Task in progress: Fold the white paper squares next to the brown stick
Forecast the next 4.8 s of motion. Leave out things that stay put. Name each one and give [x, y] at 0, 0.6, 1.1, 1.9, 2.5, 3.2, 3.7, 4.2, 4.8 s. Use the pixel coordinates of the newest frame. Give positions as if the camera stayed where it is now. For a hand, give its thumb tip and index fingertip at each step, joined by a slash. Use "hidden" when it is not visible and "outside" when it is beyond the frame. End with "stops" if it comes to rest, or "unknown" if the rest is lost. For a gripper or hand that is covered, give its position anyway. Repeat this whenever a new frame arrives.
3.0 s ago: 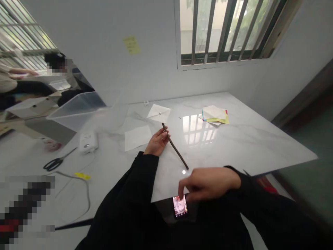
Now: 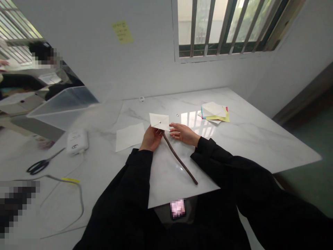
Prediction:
brown stick: [177, 158] [179, 162] [174, 166] [177, 162] stops
creased white paper square: [159, 122] [164, 123] [164, 125] [170, 121] [165, 124] [166, 125] [167, 126] [165, 126] [160, 127]
small metal pin: [160, 122] [164, 124] [165, 125] [170, 121] hidden hidden hidden hidden hidden
left hand: [160, 123]/[158, 118] [164, 126]/[163, 121] [164, 126]/[162, 121] [157, 122]/[157, 121] [166, 124]/[165, 124] [167, 125]/[165, 124] [170, 126]/[168, 124] [169, 126]/[167, 125] [160, 125]/[158, 125]
right hand: [171, 123]/[171, 127] [169, 126]/[170, 127] [170, 127]/[171, 128] [174, 123]/[178, 125] [171, 125]/[174, 127] [179, 118]/[179, 117] [170, 128]/[169, 126] [168, 129]/[168, 128] [186, 132]/[181, 133]

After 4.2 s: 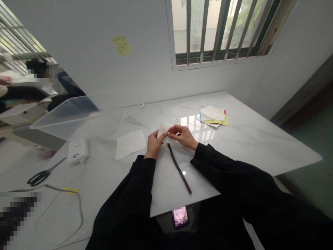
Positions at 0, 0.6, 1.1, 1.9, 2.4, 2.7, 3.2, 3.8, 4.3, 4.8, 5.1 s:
creased white paper square: [165, 132] [160, 133] [162, 132] [166, 132] [172, 132] [171, 131] [173, 131] [171, 133] stops
left hand: [169, 132]/[167, 131] [160, 131]/[158, 130] unknown
right hand: [168, 135]/[168, 133] [186, 136]/[182, 137] [182, 133]/[182, 133] [175, 134]/[178, 125] [179, 127]/[180, 130] [180, 127]/[182, 130] [182, 128]/[186, 126] [181, 131]/[179, 126] [182, 128]/[181, 125] [178, 134]/[177, 132] [178, 138]/[177, 130]

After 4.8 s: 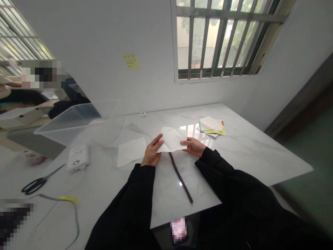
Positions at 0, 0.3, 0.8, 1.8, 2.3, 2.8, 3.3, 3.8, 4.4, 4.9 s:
creased white paper square: [172, 140] [171, 142] [187, 131] [213, 124] stops
white paper square: [132, 151] [132, 151] [132, 151] [132, 151] [132, 151] [132, 145] [160, 137] [173, 141] stops
left hand: [165, 140]/[163, 135] [160, 139]/[159, 134] [161, 140]/[160, 135] [160, 138]/[162, 136] [152, 148]/[146, 138] [134, 150]/[134, 149] [156, 138]/[152, 138] [168, 143]/[164, 140] [168, 143]/[163, 144] [167, 142]/[164, 143]
right hand: [180, 143]/[179, 140] [180, 146]/[178, 139] [195, 129]/[193, 126] [180, 141]/[180, 144] [178, 142]/[178, 145] [178, 142]/[178, 144] [178, 141]/[178, 144] [178, 138]/[179, 141] [183, 132]/[182, 136] [175, 143]/[173, 143]

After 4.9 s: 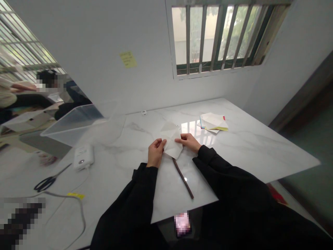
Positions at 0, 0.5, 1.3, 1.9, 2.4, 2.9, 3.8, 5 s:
left hand: [167, 140]/[164, 140] [169, 141]/[167, 141] [169, 142]/[167, 141] [170, 141]/[170, 142] [169, 141]/[169, 142] [171, 141]/[170, 143] [168, 139]/[168, 144] [166, 139]/[164, 142]

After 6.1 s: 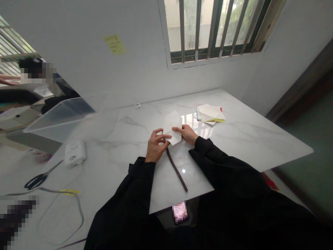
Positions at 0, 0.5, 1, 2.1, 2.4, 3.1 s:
white paper square: [173, 129] [170, 127] [168, 130] [164, 133] [167, 131] [167, 131]
left hand: [171, 141]/[171, 136] [170, 136]/[167, 136] [168, 135]/[161, 127] [165, 135]/[158, 128] [168, 136]/[161, 128] [166, 135]/[164, 132]
right hand: [171, 128]/[172, 129] [169, 131]/[169, 133] [165, 133]/[167, 136] stops

